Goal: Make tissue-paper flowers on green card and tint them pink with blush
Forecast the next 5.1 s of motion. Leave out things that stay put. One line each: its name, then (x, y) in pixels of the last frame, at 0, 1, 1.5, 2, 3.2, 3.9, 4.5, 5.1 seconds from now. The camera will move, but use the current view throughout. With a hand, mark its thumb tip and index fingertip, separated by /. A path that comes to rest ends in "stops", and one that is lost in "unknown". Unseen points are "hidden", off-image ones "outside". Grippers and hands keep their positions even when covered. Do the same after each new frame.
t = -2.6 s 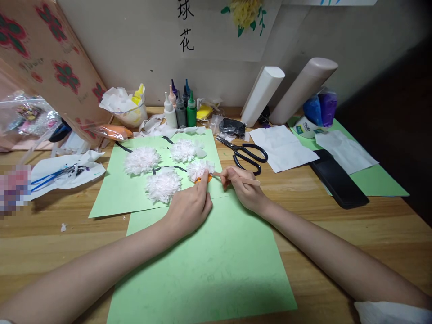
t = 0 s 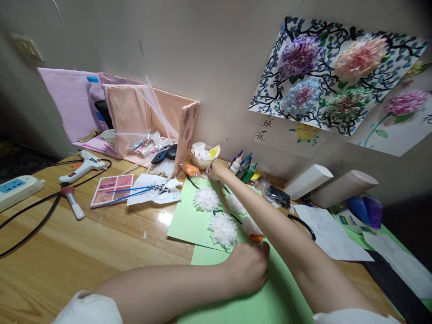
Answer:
wooden craft stick: (209, 168) (233, 210) (233, 210) (233, 210) (233, 210) (233, 210) (233, 210) (228, 192)
pile of white tissue squares: (215, 176) (273, 206) (279, 211) (279, 211) (279, 211) (291, 207) (306, 218) (310, 215)
left hand: (264, 270)/(264, 253) (262, 264)/(262, 259) (265, 268)/(266, 264) (271, 282)/(274, 279) (279, 298)/(279, 289) (265, 275)/(267, 262) (265, 277)/(268, 263) (263, 277)/(264, 274)
right hand: (206, 175)/(210, 171) (263, 190)/(257, 190) (258, 197)/(254, 191) (254, 200)/(257, 201) (217, 178)/(213, 180) (275, 221)/(270, 215) (256, 198)/(249, 194) (210, 196)/(211, 189)

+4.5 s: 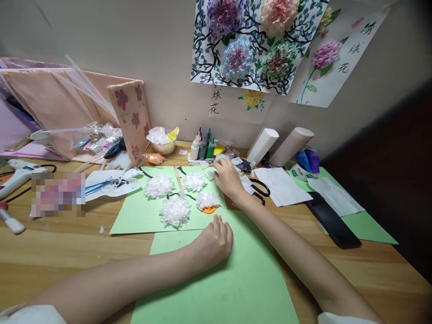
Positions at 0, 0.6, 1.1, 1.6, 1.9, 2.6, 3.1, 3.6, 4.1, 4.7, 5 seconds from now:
wooden craft stick: (180, 183) (174, 170) (170, 160) (203, 171) (224, 178) (223, 175) (210, 173) (238, 197) (231, 199) (231, 193) (233, 202)
left hand: (222, 236)/(227, 224) (221, 236)/(224, 233) (223, 235)/(226, 229) (220, 236)/(224, 222) (219, 230)/(222, 222) (216, 230)/(220, 218) (217, 229)/(220, 220) (216, 227)/(218, 218) (219, 226)/(217, 224) (220, 229)/(219, 223) (217, 228)/(217, 223)
right hand: (213, 171)/(208, 169) (172, 179)/(175, 173) (173, 169)/(174, 166) (215, 178)/(211, 174) (220, 177)/(218, 177) (221, 178)/(218, 177) (211, 176)/(209, 173) (227, 207)/(226, 210) (222, 208)/(221, 211) (229, 200)/(224, 188) (239, 199)/(227, 203)

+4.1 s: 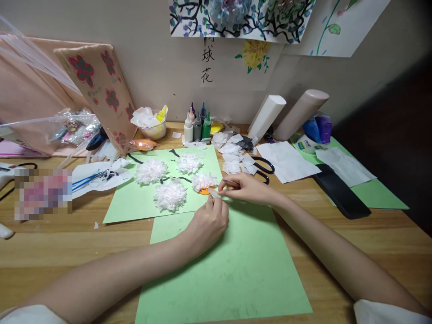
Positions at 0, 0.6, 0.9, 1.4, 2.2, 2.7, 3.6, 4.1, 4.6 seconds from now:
wooden craft stick: (231, 184) (232, 176) (235, 187) (245, 194) (236, 196) (239, 197) (242, 190) (261, 187) (250, 174)
right hand: (222, 192)/(222, 194) (229, 183)/(223, 170) (240, 182)/(227, 187) (239, 182)/(229, 189) (227, 189)/(223, 191) (230, 190)/(227, 199) (231, 178)/(228, 190) (246, 173)/(237, 182) (242, 169)/(239, 169)

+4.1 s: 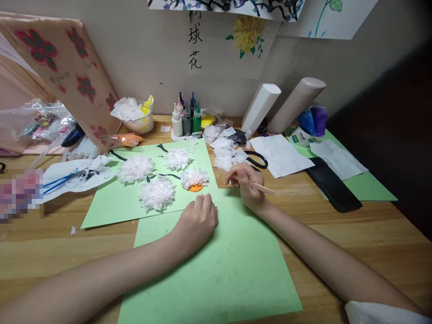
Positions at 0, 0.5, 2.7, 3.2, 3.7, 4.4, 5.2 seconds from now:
wooden craft stick: (252, 184) (242, 170) (237, 178) (241, 186) (230, 184) (242, 181) (238, 184)
small white tissue square: hidden (231, 179) (217, 174) (213, 175) (209, 180) stops
right hand: (236, 169)/(226, 179) (234, 164)/(230, 165) (229, 172)/(230, 170) (225, 181)/(229, 179) (216, 179)/(222, 179) (238, 168)/(227, 189) (225, 174)/(221, 188)

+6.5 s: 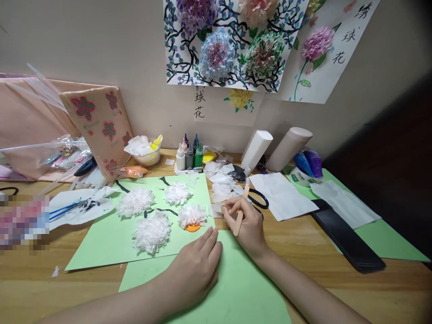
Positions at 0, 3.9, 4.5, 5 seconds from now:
wooden craft stick: (241, 212) (265, 266) (240, 217) (240, 217)
right hand: (224, 209)/(231, 216) (324, 291)/(306, 287) (241, 198)/(232, 217) (237, 199)/(230, 218)

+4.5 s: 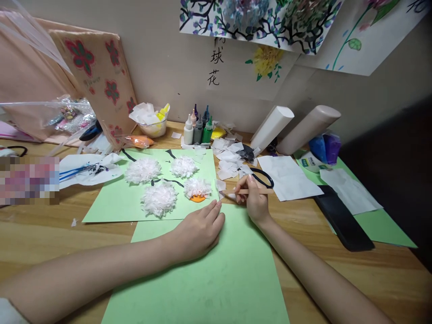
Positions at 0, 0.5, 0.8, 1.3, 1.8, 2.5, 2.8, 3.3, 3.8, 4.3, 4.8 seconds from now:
wooden craft stick: (246, 192) (245, 192) (241, 192) (238, 194) (240, 199) (234, 198) (239, 200) (238, 199) (236, 199) (244, 196) (235, 191)
right hand: (249, 174)/(237, 191) (245, 175)/(234, 192) (238, 177)/(231, 192) (231, 182)/(225, 194) (237, 186)/(228, 201) (227, 188)/(222, 199) (240, 186)/(228, 200) (232, 188)/(224, 200) (233, 189)/(224, 200) (240, 186)/(229, 196) (224, 186)/(227, 184)

